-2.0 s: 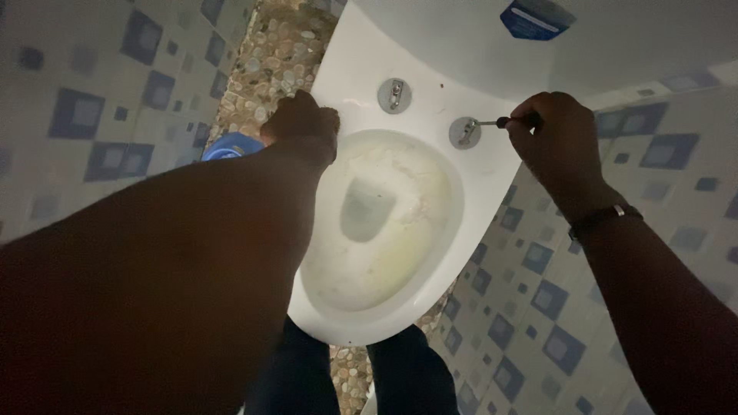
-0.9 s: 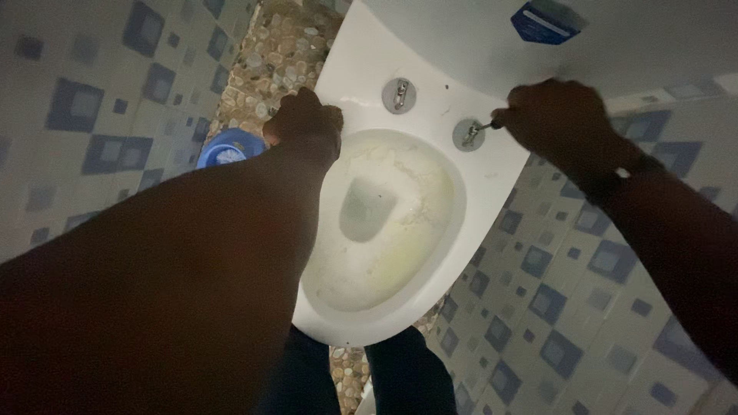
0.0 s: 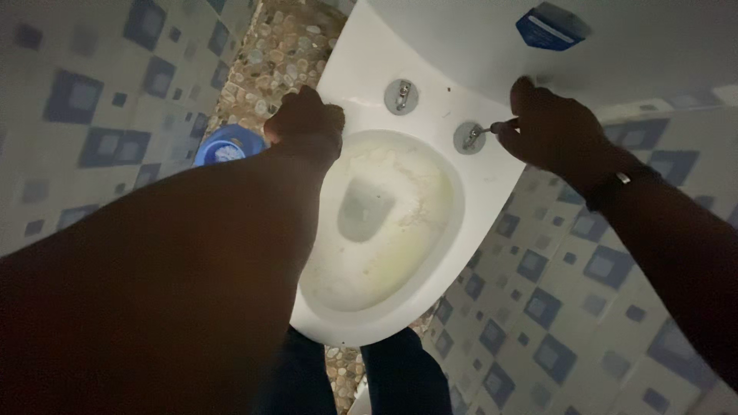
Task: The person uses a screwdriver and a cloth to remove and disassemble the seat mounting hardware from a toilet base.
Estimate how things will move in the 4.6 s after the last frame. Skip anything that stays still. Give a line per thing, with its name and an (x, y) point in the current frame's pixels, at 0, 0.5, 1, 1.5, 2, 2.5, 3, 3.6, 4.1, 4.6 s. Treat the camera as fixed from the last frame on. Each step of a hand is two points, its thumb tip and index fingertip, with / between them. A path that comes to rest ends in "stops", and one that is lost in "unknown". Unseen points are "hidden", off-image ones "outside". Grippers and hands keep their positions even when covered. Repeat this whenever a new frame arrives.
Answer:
black-handled screwdriver: (498, 128) (498, 130) (487, 133) (490, 129) (490, 138) (497, 131) (429, 80) (423, 76) (423, 75) (417, 71)
right hand: (499, 125)/(527, 127) (500, 137)/(520, 128) (506, 156)/(494, 142) (495, 144)/(509, 139) (498, 144)/(513, 144) (503, 141)/(513, 138) (436, 87)/(442, 79) (429, 79)/(434, 77) (426, 80)/(431, 76) (432, 78)/(430, 66)

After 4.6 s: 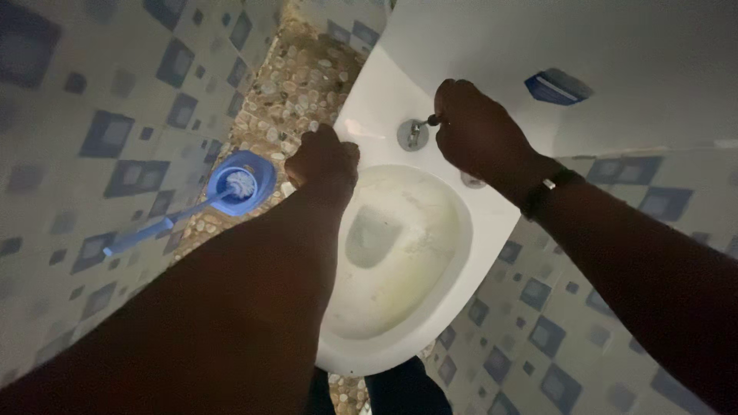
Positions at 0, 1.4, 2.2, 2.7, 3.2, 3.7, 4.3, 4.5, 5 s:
small bunched cloth: hidden (291, 187) hidden hidden (290, 185) (289, 186) (289, 185) (298, 184) (322, 182)
left hand: (350, 148)/(325, 142) (351, 148)/(327, 142) (353, 162)/(324, 143) (353, 152)/(325, 143) (352, 156)/(325, 142) (351, 154)/(325, 145) (351, 152)/(324, 144) (351, 154)/(323, 142) (358, 170)/(327, 141)
right hand: (447, 127)/(446, 116) (441, 120)/(463, 117) (446, 127)/(465, 119) (444, 121)/(454, 106) (438, 112)/(461, 102) (439, 121)/(460, 101) (447, 123)/(467, 113) (445, 125)/(456, 109) (438, 122)/(461, 114)

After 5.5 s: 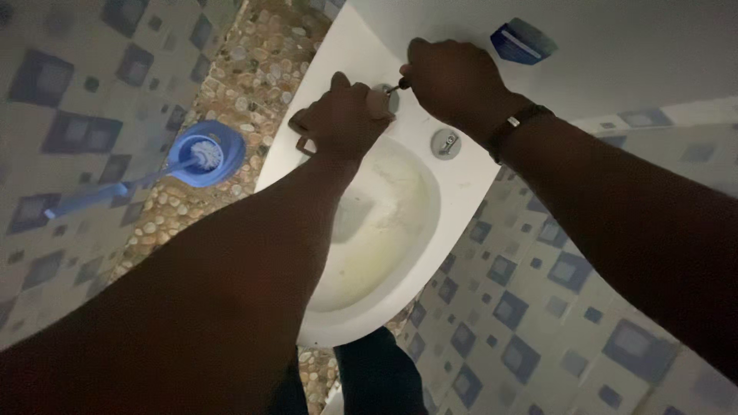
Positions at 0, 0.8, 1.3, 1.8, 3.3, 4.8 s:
black-handled screwdriver: (404, 83) (394, 81) stops
left hand: (386, 120)/(358, 106) (373, 119)/(355, 96) (297, 154)/(275, 129) (307, 133)/(275, 113) (310, 141)/(277, 119) (311, 133)/(275, 119)
right hand: (406, 74)/(423, 64) (402, 77)/(411, 56) (404, 74)/(423, 61) (393, 76)/(401, 38) (400, 74)/(419, 59) (396, 81)/(413, 54)

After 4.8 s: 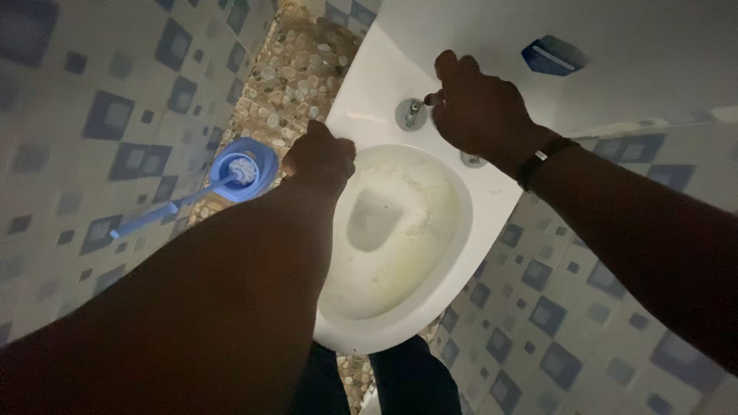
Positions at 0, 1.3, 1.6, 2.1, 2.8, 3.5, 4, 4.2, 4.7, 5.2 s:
right hand: (434, 100)/(449, 74) (443, 102)/(452, 82) (442, 98)/(460, 86) (446, 98)/(455, 80) (448, 94)/(457, 68) (438, 97)/(451, 71) (437, 104)/(451, 87) (434, 94)/(453, 80) (443, 102)/(452, 84) (439, 93)/(452, 84)

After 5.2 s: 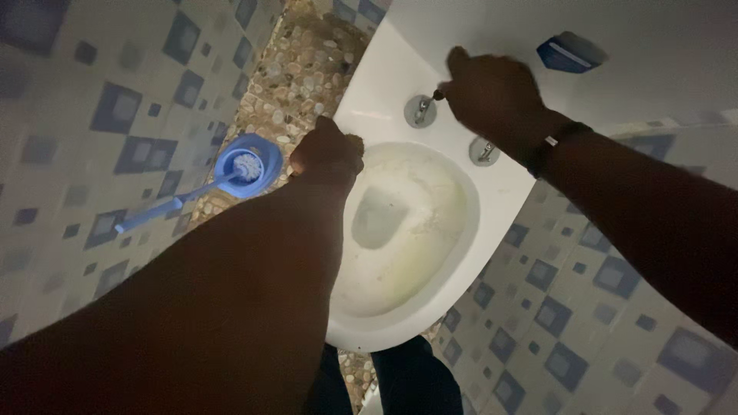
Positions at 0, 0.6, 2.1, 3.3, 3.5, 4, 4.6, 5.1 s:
right hand: (451, 90)/(463, 80) (447, 94)/(457, 72) (449, 102)/(457, 94) (445, 115)/(458, 118) (436, 122)/(451, 126) (458, 124)/(464, 115) (448, 108)/(455, 108) (436, 112)/(445, 118)

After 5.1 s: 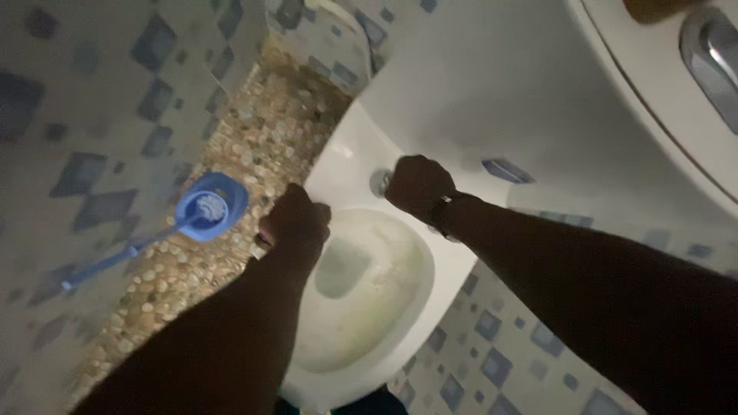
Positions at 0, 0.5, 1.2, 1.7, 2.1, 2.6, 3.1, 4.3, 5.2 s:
right hand: (397, 190)/(405, 195) (414, 191)/(417, 189) (400, 187)/(409, 195) (402, 179)/(406, 183) (398, 176)/(399, 179) (402, 191)/(401, 189) (414, 189)/(419, 192) (406, 193)/(410, 189) (396, 189)/(406, 181)

